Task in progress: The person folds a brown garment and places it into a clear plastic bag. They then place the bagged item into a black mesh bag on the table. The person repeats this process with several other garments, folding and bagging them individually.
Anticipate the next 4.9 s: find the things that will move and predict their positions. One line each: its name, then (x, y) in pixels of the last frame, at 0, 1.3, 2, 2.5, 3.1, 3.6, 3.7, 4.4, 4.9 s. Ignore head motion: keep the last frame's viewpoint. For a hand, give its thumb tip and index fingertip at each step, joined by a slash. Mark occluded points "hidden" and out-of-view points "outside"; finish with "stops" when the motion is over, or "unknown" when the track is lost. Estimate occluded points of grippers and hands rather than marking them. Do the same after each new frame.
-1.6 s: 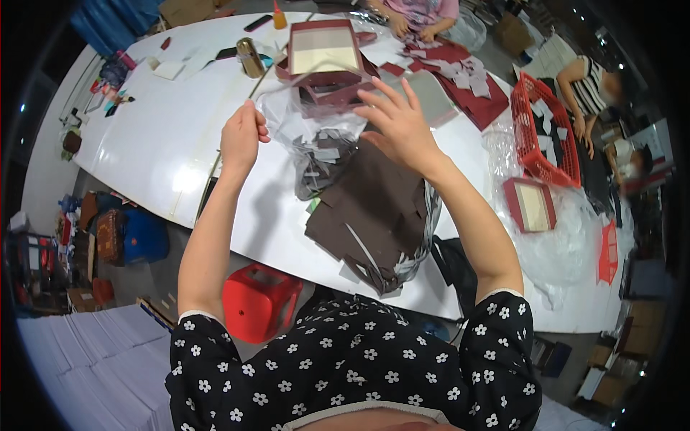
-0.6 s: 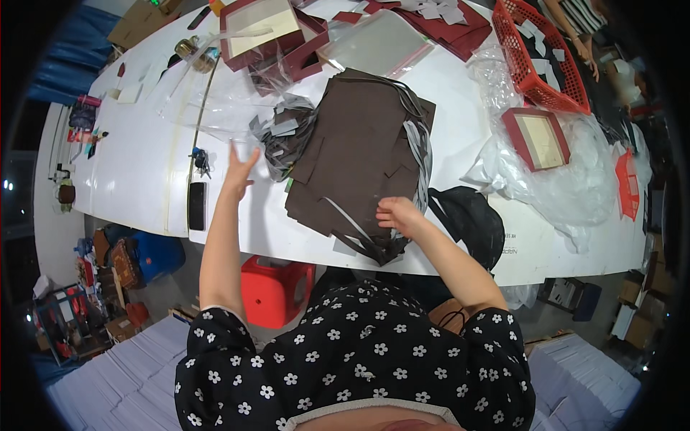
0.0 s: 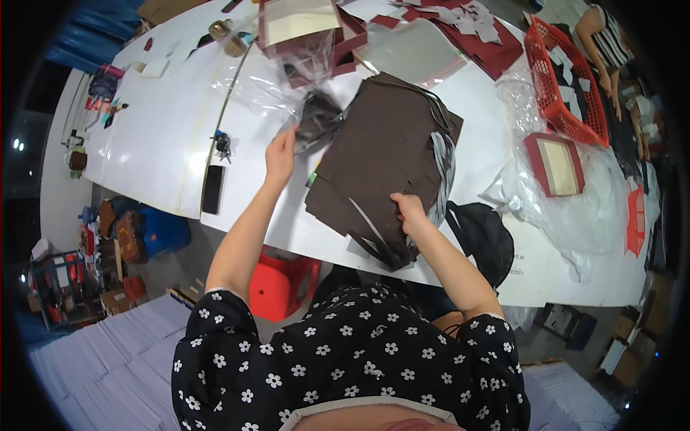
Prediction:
clear plastic bag of scraps: (305, 113) (303, 129) stops
small bunch of brown fabric offcuts: hidden (359, 224) (373, 223) (370, 233) (370, 229) (442, 201) (437, 186) (269, 73) hidden
left hand: (291, 134)/(296, 129) (396, 204)/(410, 194) (381, 204)/(390, 181) unknown
right hand: (390, 195)/(393, 198) (359, 237)/(371, 229) (367, 229)/(376, 230) (367, 241)/(378, 233) (367, 235)/(379, 230) (437, 204)/(440, 198) (432, 190)/(432, 181) (285, 76)/(273, 57) (333, 233)/(327, 229)

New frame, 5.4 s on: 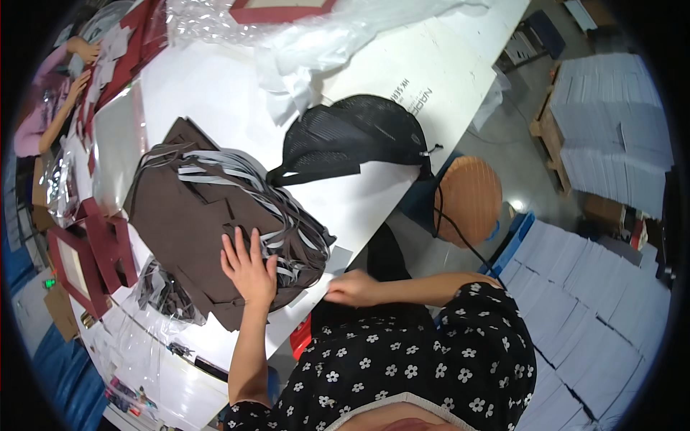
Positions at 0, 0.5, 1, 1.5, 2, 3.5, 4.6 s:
blue barrel stool with round wooden top: (467, 200) (467, 200) (467, 200) (440, 211) (404, 248) hidden hidden
left hand: (272, 255)/(253, 232) (269, 254)/(250, 233) (264, 254)/(247, 234) (262, 251)/(248, 230) (264, 251)/(248, 233) (286, 251)/(251, 230) (211, 293)/(216, 284)
right hand: (332, 301)/(334, 298) (408, 206)/(409, 200) (398, 198)/(397, 190) (388, 243)/(396, 236) (378, 300)/(381, 297) (307, 181)/(301, 174) (260, 208)/(270, 189)

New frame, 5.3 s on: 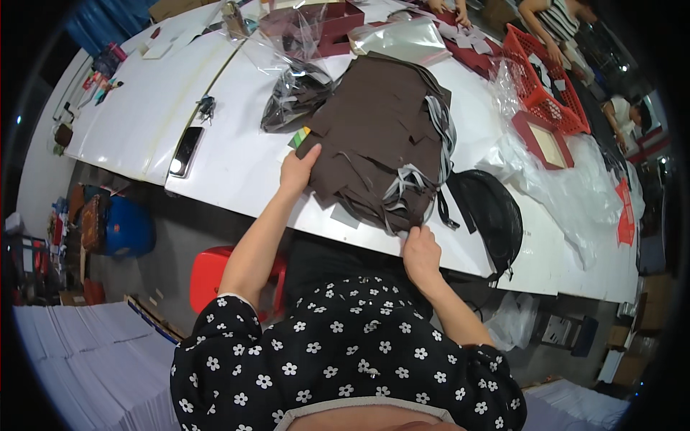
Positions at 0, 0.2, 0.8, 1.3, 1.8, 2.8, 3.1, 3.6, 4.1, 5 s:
small bunch of brown fabric offcuts: hidden hidden (415, 160) (429, 161) (395, 169) (459, 152) (435, 136) (444, 143) (374, 133) (287, 17)
left hand: (318, 147)/(309, 155) (325, 159)/(310, 169) (395, 171)/(400, 136) (402, 234)/(422, 222) (382, 173)/(387, 141) (409, 131)/(408, 110) (429, 134)/(419, 128) (395, 139)/(377, 136) (390, 123)/(379, 109) (301, 22)/(302, 12)
right hand: (407, 240)/(415, 238) (433, 247)/(436, 244) (413, 165)/(421, 174) (430, 156)/(423, 155) (388, 146)/(389, 160) (451, 149)/(447, 145) (432, 137)/(427, 131) (433, 139)/(425, 139) (360, 142)/(388, 97) (315, 53)/(312, 52)

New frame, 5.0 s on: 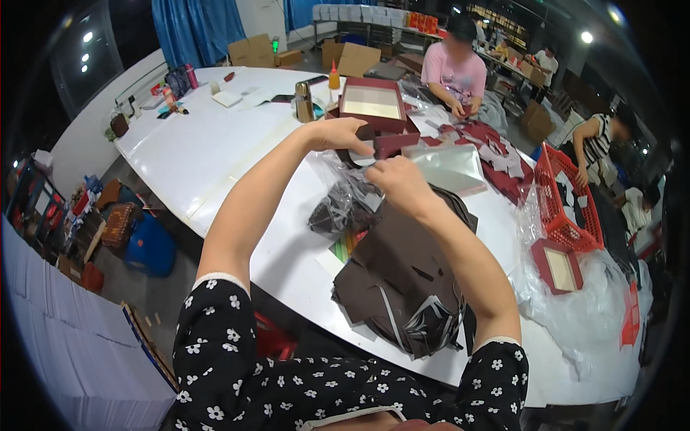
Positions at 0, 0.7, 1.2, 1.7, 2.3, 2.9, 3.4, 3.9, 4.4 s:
small bunch of brown fabric offcuts: (363, 136) (386, 199) hidden hidden hidden hidden hidden hidden hidden
small bunch of brown fabric offcuts: hidden hidden hidden hidden hidden (435, 243) (428, 269) (443, 302) (440, 252)
left hand: (375, 147)/(377, 133) (380, 210)/(386, 196) (349, 163)/(341, 120) (394, 249)/(402, 232) (424, 278)/(426, 238) (422, 273)/(424, 238) (421, 274)/(428, 240) (418, 270)/(424, 243) (430, 256)/(424, 224)
right hand: (379, 180)/(377, 177) (407, 192)/(405, 190) (422, 161)/(425, 163) (453, 240)/(449, 240) (437, 236)/(435, 247) (428, 249)/(438, 247) (422, 253)/(431, 251) (436, 309)/(436, 299) (450, 245)/(448, 237)

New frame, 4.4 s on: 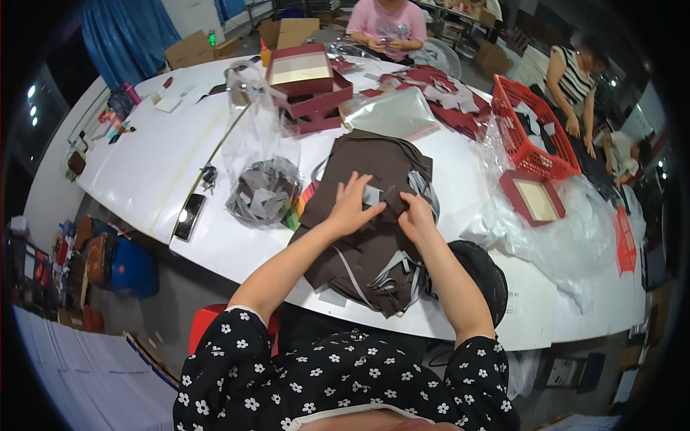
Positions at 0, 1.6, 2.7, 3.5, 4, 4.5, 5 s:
small bunch of brown fabric offcuts: (392, 201) (251, 141) hidden hidden hidden hidden hidden
small bunch of brown fabric offcuts: hidden hidden (390, 202) (405, 246) (415, 212) (186, 121) (239, 136)
left hand: (382, 207)/(368, 176) (246, 142)/(252, 125) (382, 210)/(379, 174) (384, 210)/(385, 178) (408, 201)/(403, 198) (188, 122)/(191, 111) (240, 130)/(245, 134)
right hand: (402, 192)/(399, 184) (287, 185)/(278, 171) (384, 187)/(389, 195) (402, 246)/(411, 242) (426, 201)/(410, 216) (374, 227)/(376, 231) (389, 239)/(393, 240)

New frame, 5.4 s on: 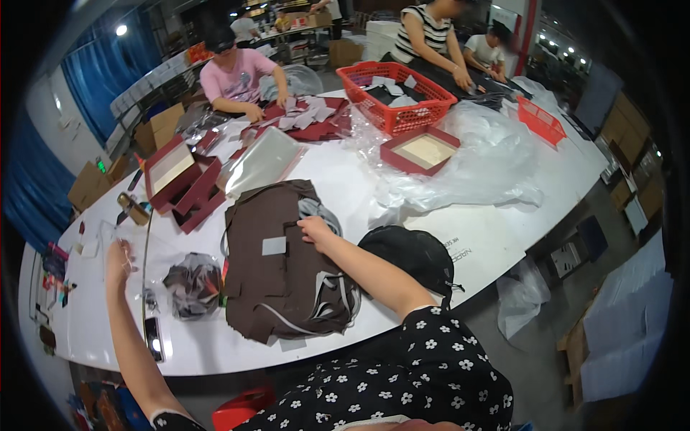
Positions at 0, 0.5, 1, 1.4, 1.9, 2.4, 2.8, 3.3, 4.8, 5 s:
bunch of long brown and grey fabric strips: hidden hidden hidden hidden (306, 215) (298, 212) (291, 214) (296, 206) (293, 237) (294, 239)
left hand: (132, 239)/(133, 240) (277, 235)/(269, 215) (294, 237)/(279, 216) (301, 230)/(282, 211) (302, 234)/(280, 213) (302, 233)/(280, 213) (299, 243)/(286, 219) (289, 216)/(278, 212) (299, 241)/(299, 240) (310, 255)/(308, 245)
right hand: (303, 221)/(305, 220) (302, 217)/(303, 220) (288, 218)/(293, 222) (307, 209)/(308, 208) (294, 211)/(301, 209) (289, 213)/(300, 214) (301, 231)/(304, 235) (324, 206)/(317, 213) (290, 215)/(286, 215) (303, 187)/(300, 188)

